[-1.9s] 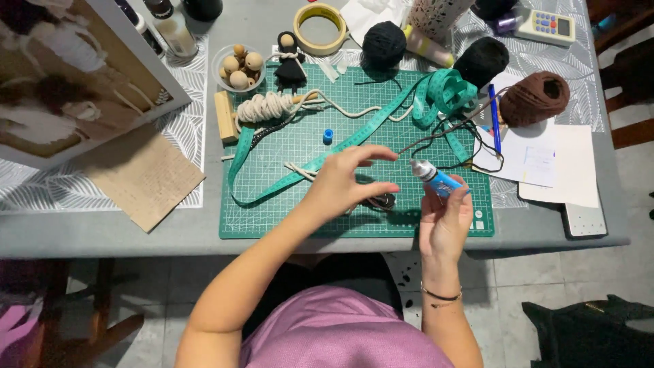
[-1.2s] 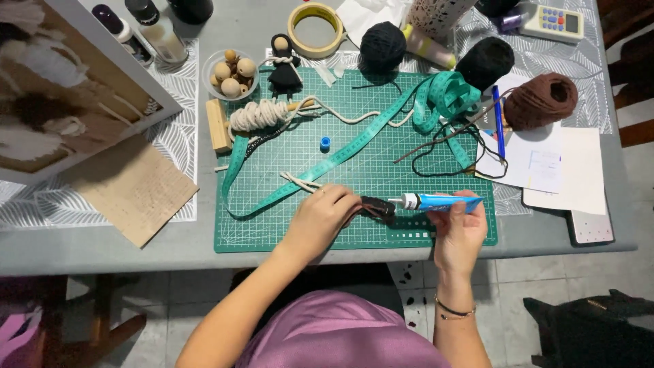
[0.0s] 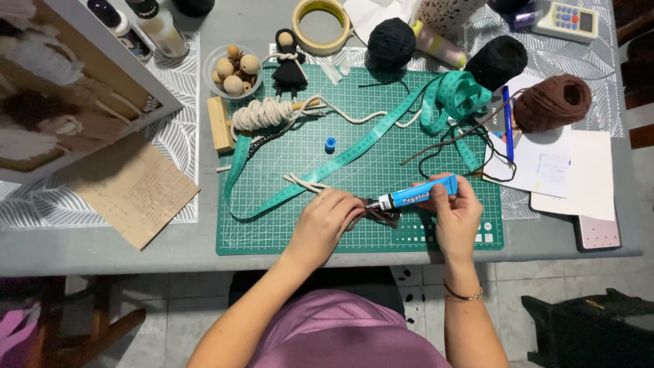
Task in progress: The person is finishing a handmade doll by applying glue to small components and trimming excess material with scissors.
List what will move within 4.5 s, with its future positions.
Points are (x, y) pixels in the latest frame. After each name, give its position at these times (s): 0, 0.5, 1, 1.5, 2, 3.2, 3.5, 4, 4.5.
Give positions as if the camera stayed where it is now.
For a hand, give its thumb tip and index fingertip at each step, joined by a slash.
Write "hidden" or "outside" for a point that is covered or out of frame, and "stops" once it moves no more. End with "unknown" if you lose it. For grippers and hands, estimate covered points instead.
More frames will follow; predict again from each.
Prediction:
blue glue tube: (417, 193) (419, 194) (416, 195) (422, 194) (438, 198) (433, 198) (443, 198) (440, 195) (472, 62)
brown and black yarn doll with white cord legs: (366, 209) (367, 209) (367, 211) (369, 211) (371, 208) (378, 212) (382, 214) stops
left hand: (362, 209)/(360, 206) (362, 209)/(360, 207) (362, 209)/(360, 207) (362, 210)/(363, 202) (378, 233)/(367, 202) (387, 244)/(378, 205) stops
right hand: (436, 183)/(432, 179) (433, 186)/(433, 180) (430, 187)/(430, 181) (440, 185)/(438, 179) (452, 204)/(446, 190) (444, 204)/(442, 183) (454, 204)/(450, 189) (444, 215)/(446, 180) (449, 78)/(469, 53)

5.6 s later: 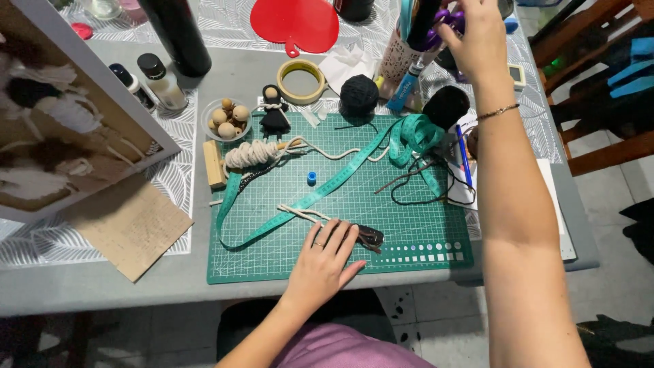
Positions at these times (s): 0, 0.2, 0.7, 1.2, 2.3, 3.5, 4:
purple-handled scissors: (446, 25) (443, 25) (538, 154) (435, 240) (433, 240) (429, 237) (457, 278)
left hand: (366, 262)/(356, 227) (366, 262)/(356, 227) (362, 261)/(355, 230) (348, 242)/(342, 226) (342, 241)/(340, 237) (332, 241)/(336, 241) (341, 246)/(339, 241)
right hand: (439, 26)/(452, 4) (451, 19)/(444, 7) (584, 166)/(591, 166) (443, 284)/(451, 266) (362, 242)/(364, 241) (451, 267)/(444, 240) (442, 299)/(454, 295)

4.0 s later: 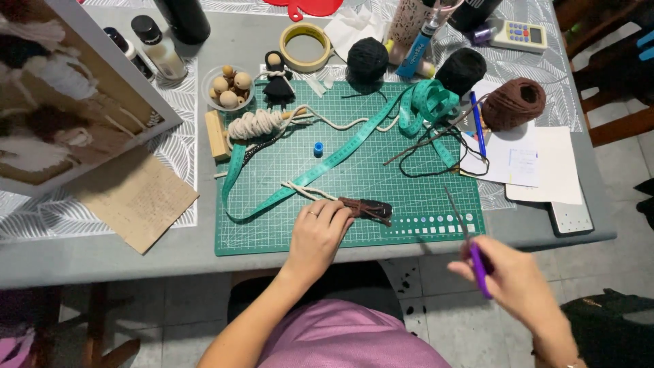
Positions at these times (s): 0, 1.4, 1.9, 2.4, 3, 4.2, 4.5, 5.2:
purple-handled scissors: (470, 248) (362, 263) (361, 263) (511, 247) (440, 207) (447, 212) stops
brown and black yarn doll with white cord legs: (359, 208) (362, 219) (360, 220) (356, 220) (363, 224) (364, 225) (361, 225) (367, 226)
left hand: (351, 217)/(349, 211) (350, 224)/(345, 223) (349, 226)/(344, 224) (400, 276)/(429, 275) (359, 234)/(357, 220) (367, 234)/(366, 219) (369, 235)/(362, 218) (373, 240)/(380, 239)
right hand: (454, 269)/(466, 265) (358, 276)/(357, 289) (348, 276)/(357, 289) (493, 267)/(475, 265) (440, 225)/(437, 215) (377, 234)/(375, 226) (383, 221)/(378, 221) (392, 220)/(385, 225)

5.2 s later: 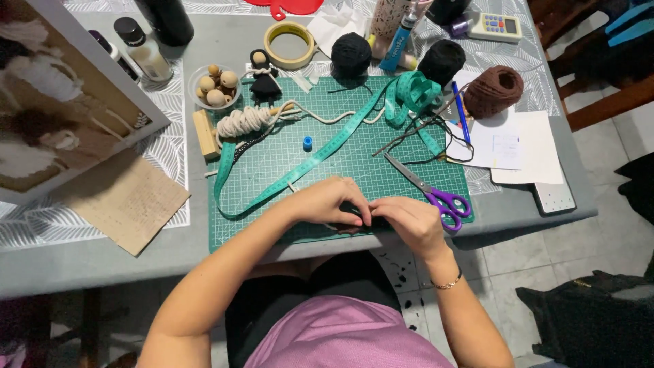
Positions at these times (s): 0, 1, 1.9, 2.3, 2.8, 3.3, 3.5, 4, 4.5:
purple-handled scissors: (431, 193) (462, 200) (409, 250) (409, 250) (409, 249) (452, 230) (485, 206) (465, 188) (464, 190)
brown and black yarn doll with white cord legs: (357, 215) (370, 222) (372, 220) (373, 220) (372, 220) (375, 218) (368, 226) (368, 226) (369, 220)
left hand: (362, 226)/(369, 224) (372, 228)/(384, 219) (371, 232)/(389, 220) (373, 232)/(391, 218) (374, 232)/(395, 217) (400, 226)/(417, 202) (431, 313)/(457, 312) (368, 248)/(358, 243) (372, 237)/(366, 229)
right hand: (379, 204)/(373, 210) (466, 225)/(483, 205) (397, 276)/(423, 254) (395, 274)/(419, 254) (396, 270)/(425, 262) (435, 251)/(462, 247) (468, 229)/(497, 222) (470, 198)/(474, 179) (378, 235)/(374, 227)

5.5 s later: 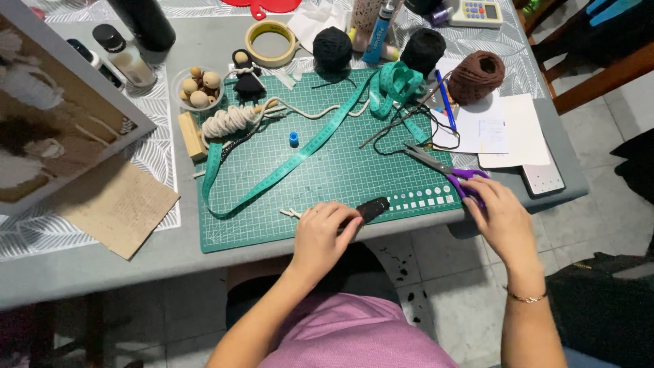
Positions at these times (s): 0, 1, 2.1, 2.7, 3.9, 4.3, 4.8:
blue glue tube: (378, 37) (378, 37) (378, 37) (378, 37) (436, 93) (415, 210) (421, 222)
purple-handled scissors: (452, 173) (393, 283) (376, 256) (460, 182) (451, 175) stops
left hand: (360, 220)/(358, 218) (359, 220)/(355, 218) (361, 224)/(355, 221) (380, 244)/(393, 240) (364, 221)/(352, 214) (354, 222)/(353, 219) (343, 227)/(353, 215)
right hand: (466, 198)/(464, 184) (409, 305)/(393, 311) (383, 273)/(373, 279) (470, 214)/(468, 176) (427, 95)/(423, 81) (419, 208)/(408, 193) (420, 229)/(429, 216)

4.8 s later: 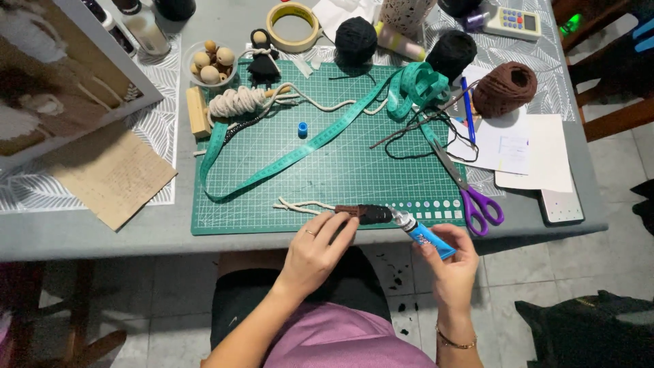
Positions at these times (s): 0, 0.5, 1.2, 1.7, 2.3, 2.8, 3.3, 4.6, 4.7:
blue glue tube: (425, 236) (434, 229) (425, 227) (412, 241) (387, 253) (416, 246) (427, 203) (412, 204) (412, 204)
left hand: (342, 230)/(355, 219) (359, 224)/(352, 218) (345, 219)/(348, 211) (336, 223)/(345, 218) (333, 225)/(344, 220) (340, 225)/(341, 222) (342, 221)/(347, 218) (346, 224)/(358, 214) (348, 225)/(359, 214)
right hand: (423, 243)/(435, 230) (445, 230)/(445, 216) (435, 228)/(439, 216) (414, 245)/(432, 240) (383, 259)/(403, 252) (418, 247)/(434, 244) (443, 206)/(437, 194) (428, 205)/(422, 194) (428, 205)/(422, 195)

